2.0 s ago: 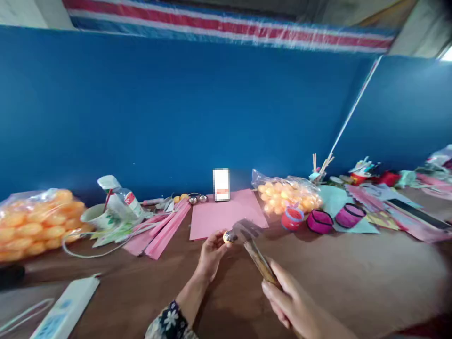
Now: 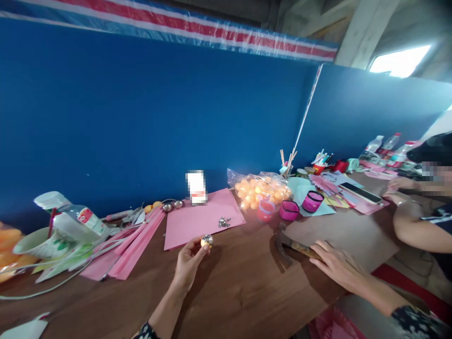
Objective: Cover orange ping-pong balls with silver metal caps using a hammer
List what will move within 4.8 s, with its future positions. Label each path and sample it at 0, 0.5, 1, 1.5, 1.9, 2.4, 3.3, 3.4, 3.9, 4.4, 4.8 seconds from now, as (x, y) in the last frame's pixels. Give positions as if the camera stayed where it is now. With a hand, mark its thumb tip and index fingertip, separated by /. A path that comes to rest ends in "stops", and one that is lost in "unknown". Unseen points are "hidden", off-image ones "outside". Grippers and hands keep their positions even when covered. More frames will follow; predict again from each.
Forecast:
claw hammer with wooden handle: (312, 254) (316, 249) (319, 243) stops
right hand: (314, 256)/(312, 253) (315, 251)/(310, 244) (318, 244)/(311, 236) (247, 234)/(241, 224) (232, 219)/(229, 220) (235, 216)/(232, 219) stops

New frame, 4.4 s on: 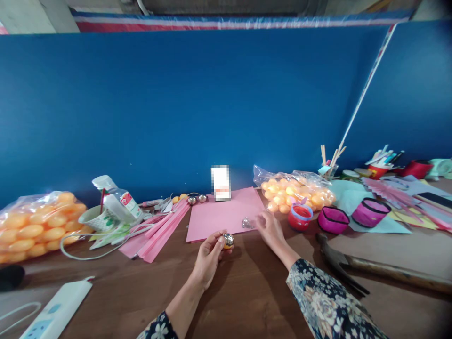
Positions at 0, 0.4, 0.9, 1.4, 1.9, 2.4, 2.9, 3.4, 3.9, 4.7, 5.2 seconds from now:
right hand: (258, 219)/(255, 218) (259, 220)/(256, 216) (259, 219)/(256, 217) (258, 218)/(256, 218) (258, 220)/(256, 218) (258, 219)/(256, 219) (259, 220)/(255, 219) (258, 221)/(255, 221) (260, 220)/(256, 217) (234, 235)/(234, 237) (231, 238)/(230, 238)

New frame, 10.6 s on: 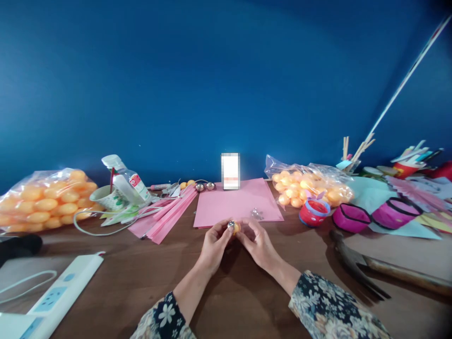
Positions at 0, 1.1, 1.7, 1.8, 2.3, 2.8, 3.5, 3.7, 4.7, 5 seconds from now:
left hand: (232, 227)/(232, 219) (236, 230)/(234, 217) (233, 231)/(232, 221) (233, 231)/(232, 220) (232, 227)/(233, 217) (231, 226)/(233, 217) (232, 227)/(234, 220) (231, 225)/(235, 220) (232, 230)/(233, 228) (232, 231)/(233, 228)

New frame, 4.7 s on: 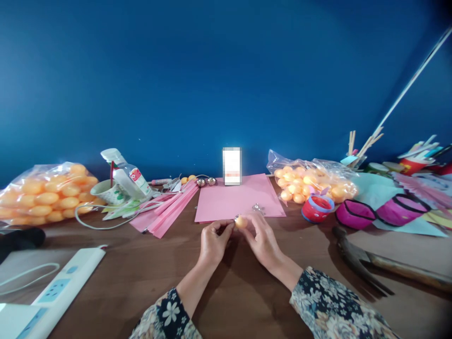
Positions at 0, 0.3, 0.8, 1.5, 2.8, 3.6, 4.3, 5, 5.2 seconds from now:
left hand: (234, 225)/(235, 224) (234, 226)/(235, 223) (234, 225)/(235, 223) (233, 226)/(234, 225) (232, 225)/(232, 226) (231, 221)/(234, 212) (236, 224)/(236, 216) (240, 228)/(239, 217) (242, 230)/(237, 214)

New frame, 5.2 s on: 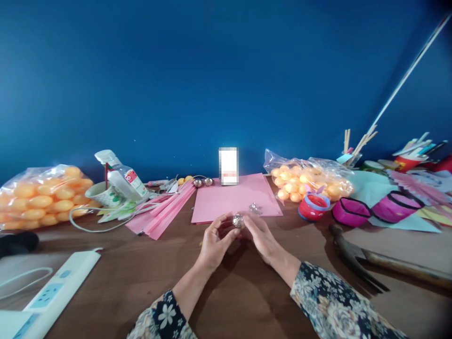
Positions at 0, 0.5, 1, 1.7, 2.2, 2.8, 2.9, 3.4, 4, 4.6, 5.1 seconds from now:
left hand: (238, 230)/(233, 214) (236, 228)/(234, 214) (235, 226)/(231, 214) (234, 225)/(231, 215) (235, 226)/(228, 213) (235, 225)/(231, 217) (235, 226)/(231, 218) (236, 227)/(230, 222) stops
right hand: (244, 217)/(237, 216) (240, 221)/(237, 218) (242, 219)/(240, 219) (243, 221)/(237, 218) (243, 224)/(237, 220) (243, 225)/(237, 221) (243, 225)/(237, 221) (244, 224)/(239, 225) (247, 224)/(240, 226) (246, 226)/(237, 224) (244, 226)/(236, 223)

